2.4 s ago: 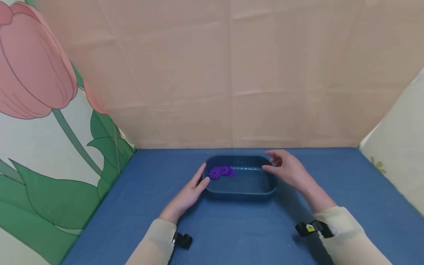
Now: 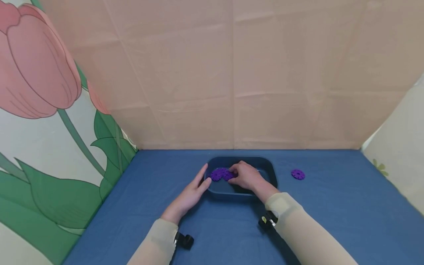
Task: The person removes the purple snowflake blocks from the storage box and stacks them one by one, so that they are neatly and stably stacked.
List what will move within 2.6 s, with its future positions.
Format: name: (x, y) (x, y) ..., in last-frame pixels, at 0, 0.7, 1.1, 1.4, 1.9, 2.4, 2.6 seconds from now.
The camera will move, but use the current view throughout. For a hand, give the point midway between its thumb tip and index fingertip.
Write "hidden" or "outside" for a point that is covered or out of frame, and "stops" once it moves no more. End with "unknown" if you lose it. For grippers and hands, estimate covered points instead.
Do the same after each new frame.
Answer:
purple snowflake block: (228, 175) (228, 177) (228, 177) (228, 177) (228, 177) (238, 174) (244, 170)
right hand: (237, 177) (236, 178) (234, 178) (235, 179) (236, 179) (245, 175) (250, 172)

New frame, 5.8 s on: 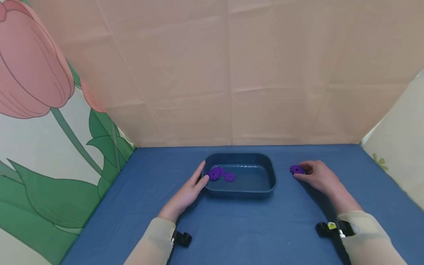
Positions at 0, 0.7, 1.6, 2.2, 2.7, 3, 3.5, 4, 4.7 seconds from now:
right hand: (305, 170) (304, 167) (242, 164) (225, 171) (222, 174) (221, 175) (221, 176) (221, 177) (228, 170)

